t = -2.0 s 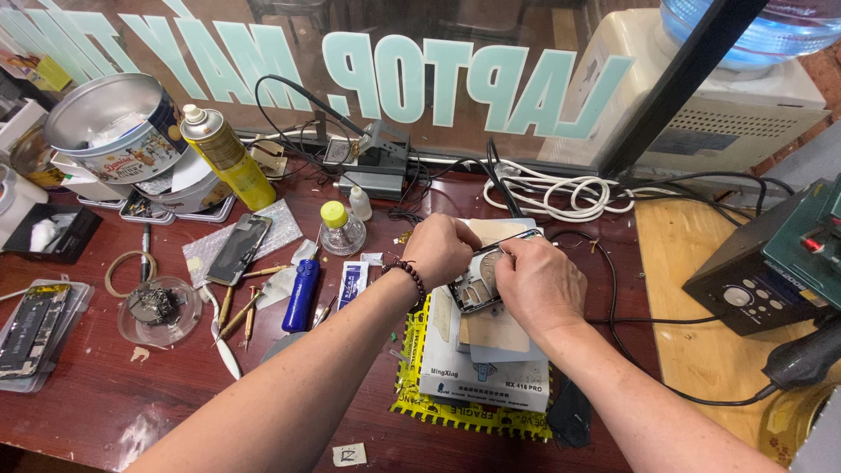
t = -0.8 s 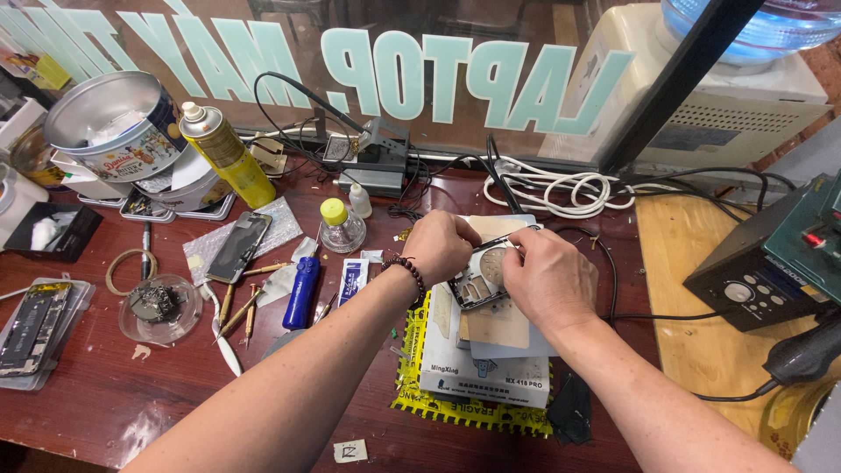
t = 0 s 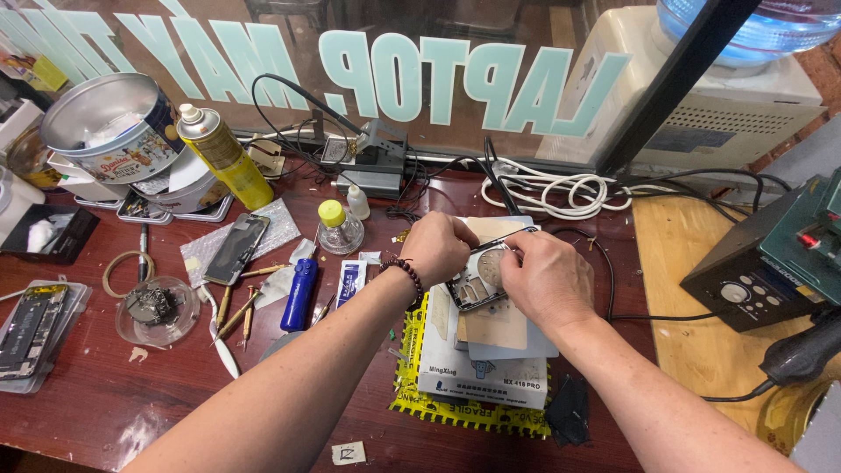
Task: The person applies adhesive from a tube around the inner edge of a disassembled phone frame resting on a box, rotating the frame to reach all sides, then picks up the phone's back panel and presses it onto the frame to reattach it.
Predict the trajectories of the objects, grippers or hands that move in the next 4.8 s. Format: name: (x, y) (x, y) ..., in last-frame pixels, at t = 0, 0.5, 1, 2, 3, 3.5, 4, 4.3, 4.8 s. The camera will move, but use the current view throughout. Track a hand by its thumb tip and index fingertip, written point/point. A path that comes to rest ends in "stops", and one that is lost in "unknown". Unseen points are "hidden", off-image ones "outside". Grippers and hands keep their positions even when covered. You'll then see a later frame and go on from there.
open phone frame: (491, 272) (492, 271) (492, 272) (492, 272) (502, 268) (500, 268) (501, 257) (504, 260) (506, 283)
thin flat pry tool: hidden hidden hidden hidden (640, 277) (594, 266) (597, 285) (596, 267) (586, 249)
left hand: (461, 247)/(475, 244) (462, 246)/(474, 244) (461, 247)/(475, 244) (461, 248)/(475, 243) (460, 248)/(476, 244) (459, 248)/(474, 244) (455, 236)/(475, 235) (464, 247)/(475, 252) (468, 214)/(473, 231)
right hand: (510, 252)/(510, 250) (511, 251)/(509, 249) (510, 248)/(509, 249) (508, 249)/(505, 246) (629, 226)/(624, 227) (576, 265)/(568, 267) (571, 247)/(568, 250) (561, 218)/(565, 224) (530, 214)/(526, 218)

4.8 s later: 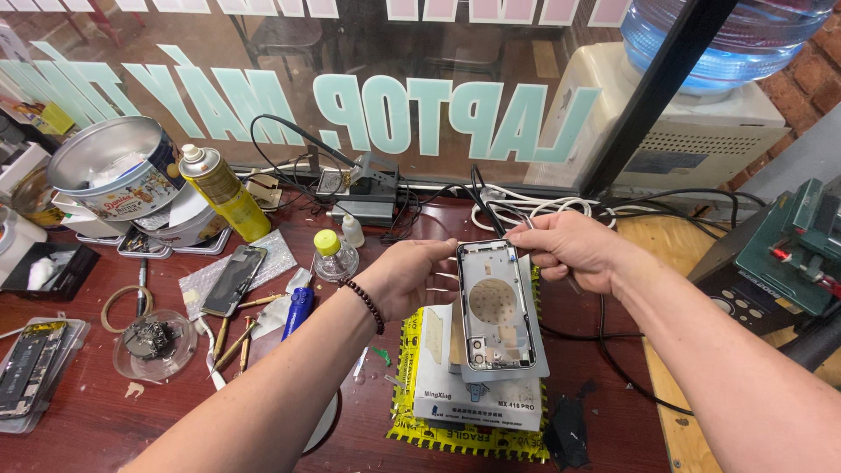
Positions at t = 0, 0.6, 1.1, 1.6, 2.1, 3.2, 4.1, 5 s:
open phone frame: (494, 305) (497, 292) (477, 293) (468, 292) (466, 294) (466, 294) (498, 296) (494, 274)
thin flat pry tool: (568, 269) hidden hidden hidden hidden hidden hidden (581, 288)
left hand: (455, 240)/(461, 255) (440, 289)/(452, 296) (447, 267)/(447, 267) (449, 268)/(446, 267) (449, 268)/(447, 267) (450, 269)/(448, 269) (449, 271)/(448, 270) (435, 297)/(439, 294)
right hand: (513, 238)/(510, 242) (509, 245)/(506, 238) (472, 278)/(471, 266) (467, 281)/(465, 271) (467, 282)/(462, 276) (466, 282)/(461, 274) (574, 233)/(574, 248) (560, 244)/(552, 240)

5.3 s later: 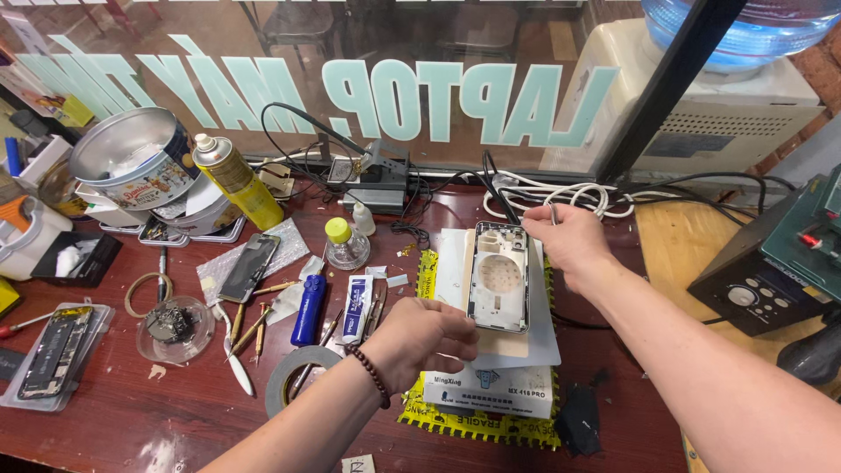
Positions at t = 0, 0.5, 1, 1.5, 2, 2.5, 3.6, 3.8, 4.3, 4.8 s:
thin flat pry tool: (553, 217) (554, 218) (408, 264) (278, 339) (286, 336) stops
black phone panel: (250, 268) (250, 268) (250, 268) (250, 268) (253, 257) (254, 253) (507, 233) (471, 210) (364, 309) (265, 292)
left hand: (470, 326)/(467, 329) (502, 268)/(501, 266) (413, 279)/(412, 291) (276, 331)/(263, 347) (246, 279)/(224, 263) (237, 264)/(230, 258) (482, 238)/(488, 240) (448, 220)/(453, 219) (357, 317)/(357, 315) (245, 304)/(251, 305)
right hand: (525, 223)/(527, 219) (540, 191)/(532, 194) (413, 245)/(408, 249) (343, 269)/(350, 279) (334, 276)/(339, 284) (373, 246)/(377, 254) (552, 225)/(541, 217) (548, 229)/(541, 215) (553, 238)/(546, 232) (480, 211)/(472, 208)

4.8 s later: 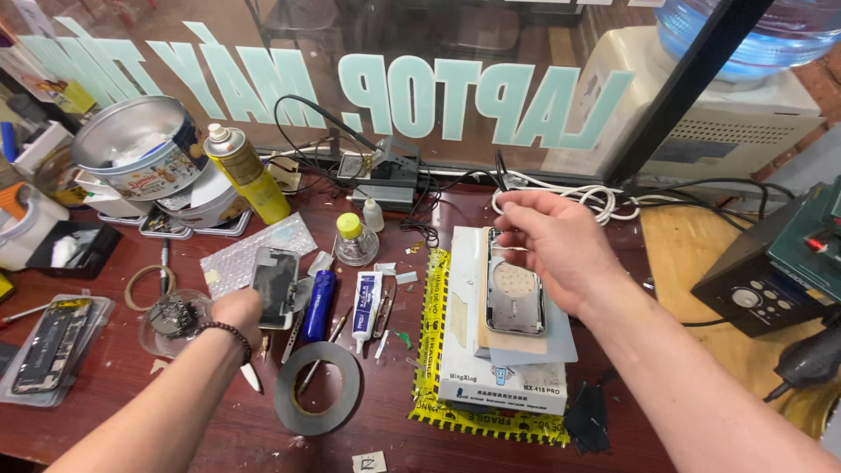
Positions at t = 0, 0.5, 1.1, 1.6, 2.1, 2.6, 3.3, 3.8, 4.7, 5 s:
black phone panel: (275, 286) (256, 267) stops
blue and white adhesive tube: (367, 306) (367, 306) (367, 292) (376, 257) (520, 228) (572, 242) (634, 242) (643, 257) (637, 262) (619, 263)
small white tube cap: (359, 347) (359, 347) hidden hidden (436, 235) (479, 241) (453, 230) hidden hidden hidden
left hand: (255, 298)/(260, 299) (240, 271)/(238, 265) (366, 324)/(349, 300) (344, 274)/(364, 252) (433, 235)/(439, 224) (486, 245)/(489, 262) (456, 229)/(456, 235) (479, 245)/(470, 243) (466, 241)/(461, 234) (488, 265)/(483, 269)
right hand: (509, 208)/(500, 204) (408, 234)/(405, 231) (387, 239)/(386, 239) (382, 227)/(380, 248) (488, 219)/(479, 225) (552, 243)/(534, 243) (608, 230)/(601, 230) (616, 238)/(610, 241) (610, 244)/(604, 245) (589, 249)/(586, 247)

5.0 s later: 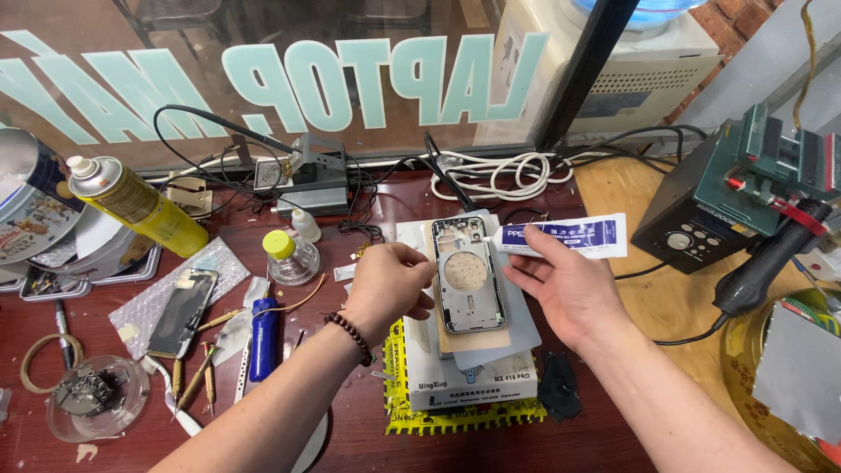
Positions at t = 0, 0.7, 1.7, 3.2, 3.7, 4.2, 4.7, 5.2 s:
blue and white adhesive tube: (562, 236) (554, 242) (542, 211) (520, 203) (522, 202) (527, 203) (534, 209) (537, 216)
left hand: (433, 266)/(430, 270) (436, 277)/(430, 275) (428, 265)/(426, 268) (427, 255)/(430, 259) (429, 252)/(432, 254) (433, 251)/(434, 253) (444, 253)/(442, 255) (456, 256)/(448, 258)
right hand: (532, 233)/(529, 230) (522, 239)/(517, 237) (515, 203)/(512, 201) (494, 206)/(500, 203) (495, 207)/(501, 204) (502, 206)/(511, 203) (507, 212)/(512, 212) (511, 217)/(513, 217)

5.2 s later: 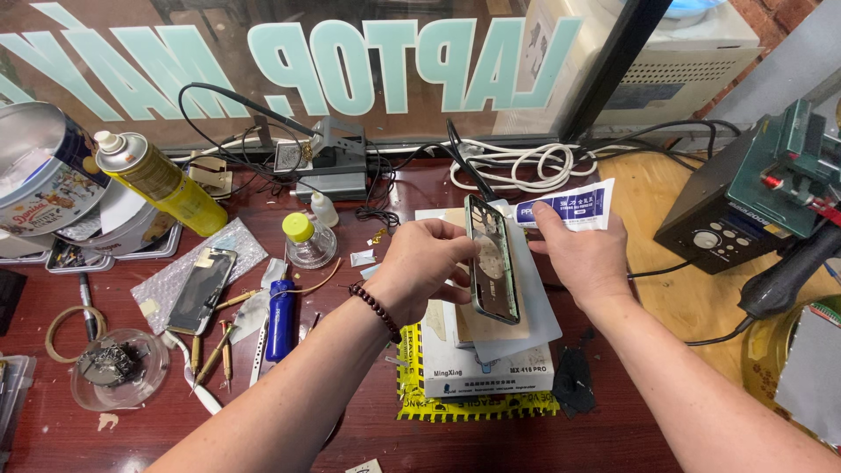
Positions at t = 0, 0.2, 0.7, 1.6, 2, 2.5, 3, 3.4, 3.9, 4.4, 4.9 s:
blue and white adhesive tube: (565, 208) (567, 210) (581, 221) (542, 210) (543, 210) (540, 212) (541, 213) (542, 218) (545, 224) (547, 231) (550, 237)
left hand: (481, 245)/(472, 247) (488, 246)/(477, 249) (494, 257)/(490, 254) (484, 247)/(482, 243) stops
right hand: (538, 207)/(539, 207) (540, 209)/(541, 209) (557, 213)/(554, 211) (519, 204)/(510, 208) (520, 207)/(512, 213) (519, 208)/(511, 214) (519, 210)/(510, 216) (523, 215)/(512, 218) (524, 220)/(514, 223) (527, 226)/(516, 233) (531, 236)/(518, 244)

